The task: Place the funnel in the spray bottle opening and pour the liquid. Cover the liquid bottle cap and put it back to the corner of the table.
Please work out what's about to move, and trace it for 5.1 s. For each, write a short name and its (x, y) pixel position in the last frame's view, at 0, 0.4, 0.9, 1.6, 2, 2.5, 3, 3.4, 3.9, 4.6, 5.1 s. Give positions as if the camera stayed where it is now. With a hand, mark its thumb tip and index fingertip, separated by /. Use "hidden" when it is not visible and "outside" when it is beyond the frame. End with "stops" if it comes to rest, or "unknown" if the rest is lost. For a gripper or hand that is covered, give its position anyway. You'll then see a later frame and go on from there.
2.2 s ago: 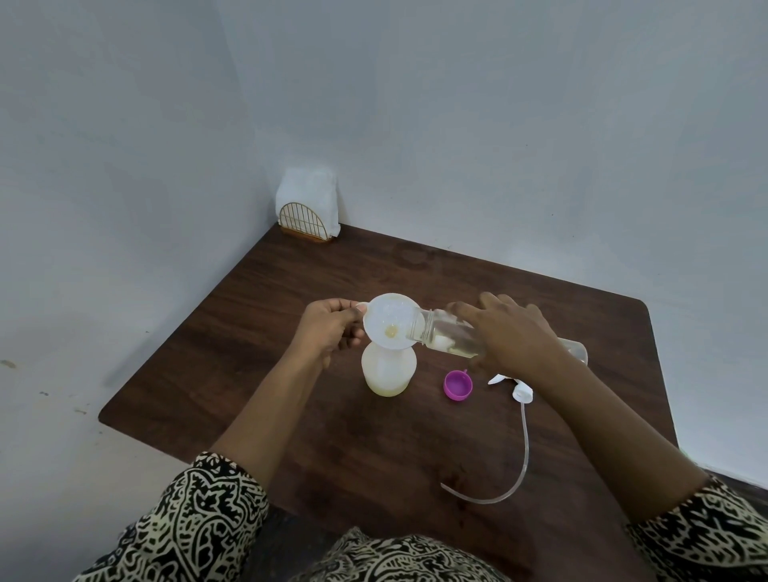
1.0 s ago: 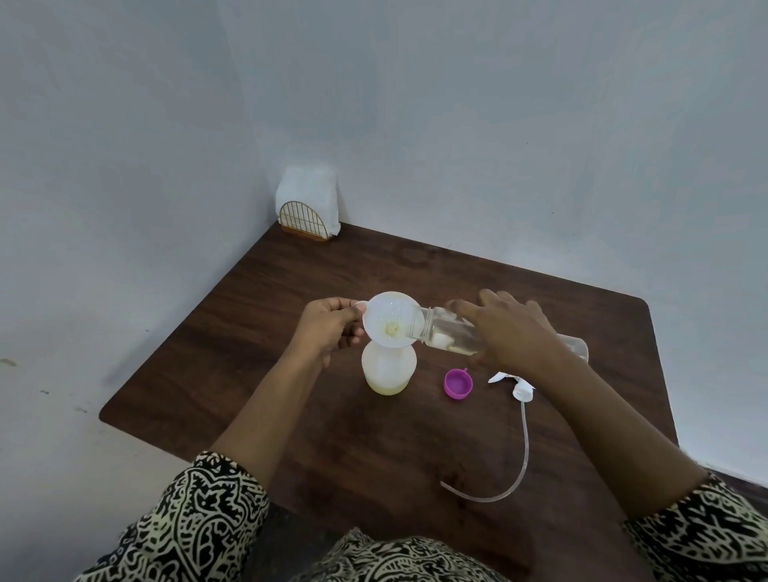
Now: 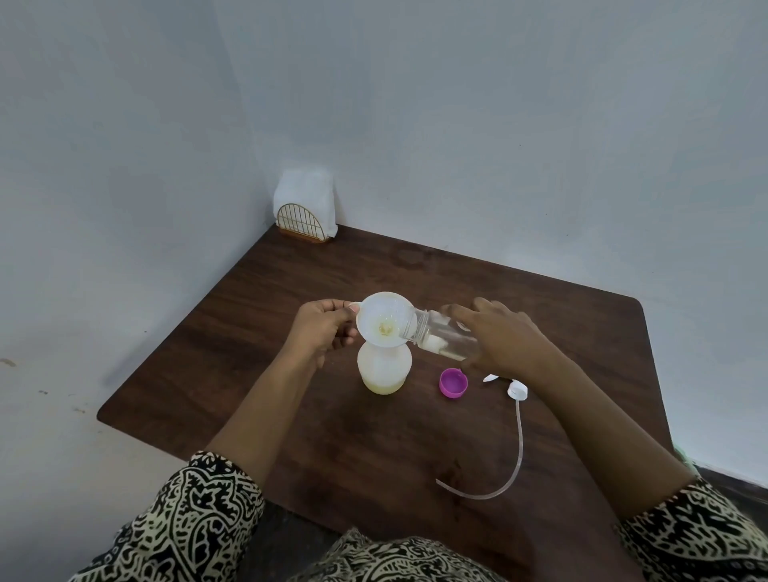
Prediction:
clear tall liquid bottle: (482, 343) (488, 338) (489, 337) (468, 351) (469, 349) (455, 338) (449, 314) (454, 267) (408, 228) (343, 237) (341, 256)
purple bottle cap: (452, 383) (452, 383) (452, 383) (452, 383) (452, 383) (452, 383) (452, 383) (452, 383) (452, 383) (452, 383) (444, 331)
left hand: (354, 308)/(359, 310) (354, 307)/(359, 310) (355, 307)/(360, 309) (353, 309)/(358, 309) (353, 309)/(359, 310) (354, 310)/(359, 310) (358, 309)/(360, 315) (357, 307)/(359, 312) (422, 272)/(379, 192) (382, 251)/(349, 209) (376, 273)/(347, 226)
right hand: (453, 358)/(438, 302) (456, 348)/(435, 298) (457, 350)/(434, 296) (452, 365)/(442, 305) (446, 360)/(445, 304) (435, 351)/(436, 293) (428, 327)/(439, 276) (428, 277)/(454, 228) (379, 236)/(407, 185) (454, 377)/(447, 343) (435, 339)/(440, 321)

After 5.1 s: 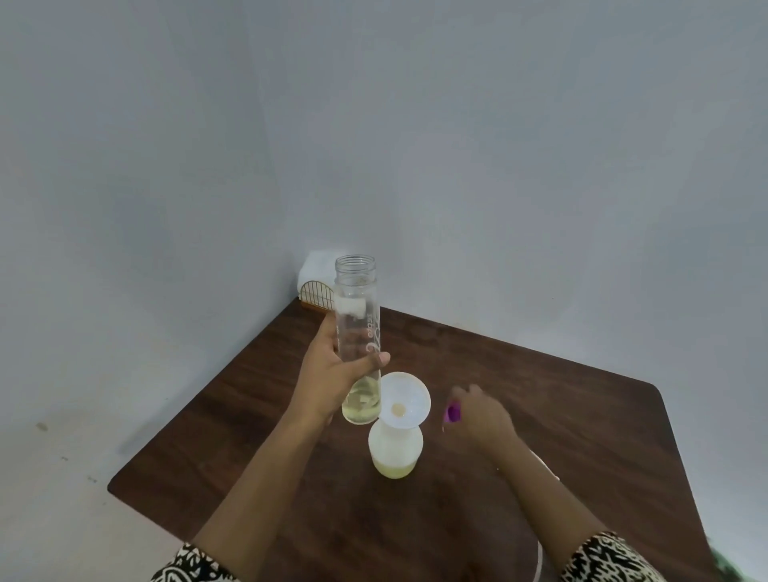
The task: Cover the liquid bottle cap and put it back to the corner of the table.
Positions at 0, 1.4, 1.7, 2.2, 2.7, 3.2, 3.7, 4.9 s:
clear tall liquid bottle: (358, 341) (332, 367) (336, 375) (337, 368) (349, 371) (348, 371) (351, 363) (379, 307)
purple bottle cap: (454, 413) (325, 271) (334, 276) (350, 275) (372, 275) (370, 281) (364, 275) (379, 271)
left hand: (388, 357)/(364, 313) (354, 377)/(352, 331) (362, 381)/(361, 339) (369, 367)/(353, 328) (381, 371)/(366, 334) (379, 373)/(365, 336) (381, 371)/(366, 338) (355, 380)/(333, 360)
right hand: (445, 421)/(450, 402) (341, 284)/(309, 258) (344, 290)/(320, 263) (343, 213)/(351, 244) (374, 268)/(356, 269) (365, 298)/(343, 275) (331, 282)/(352, 283) (371, 297)/(382, 279)

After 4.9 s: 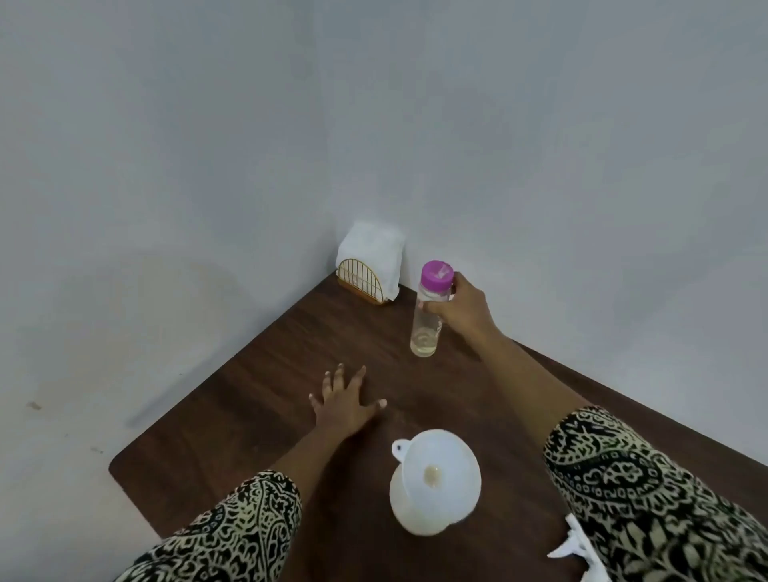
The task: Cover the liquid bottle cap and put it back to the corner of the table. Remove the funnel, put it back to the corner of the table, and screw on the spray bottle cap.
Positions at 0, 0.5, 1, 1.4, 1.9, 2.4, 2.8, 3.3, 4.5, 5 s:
clear tall liquid bottle: (428, 318) (418, 278) stops
purple bottle cap: (437, 276) (427, 241) stops
white plastic funnel: (440, 475) (440, 475) (440, 475) (440, 475) (437, 475) (435, 471) (443, 458) (447, 457) (475, 410) (482, 324)
left hand: (386, 397)/(364, 364) (384, 400)/(368, 367) (383, 402)/(367, 368) (373, 401)/(370, 373) (443, 528)/(420, 450) (436, 509)/(420, 456) (442, 507)/(424, 453) (444, 509)/(419, 452) (435, 497)/(420, 443) (408, 415)/(408, 388)
right hand: (421, 305)/(438, 282) (414, 268)/(423, 248) (416, 266)/(431, 250) (420, 290)/(411, 282) (399, 452)/(377, 450) (451, 440)/(453, 442) (478, 460)/(479, 473) (479, 463)/(483, 476) (521, 419)/(517, 423) (506, 333)/(509, 335)

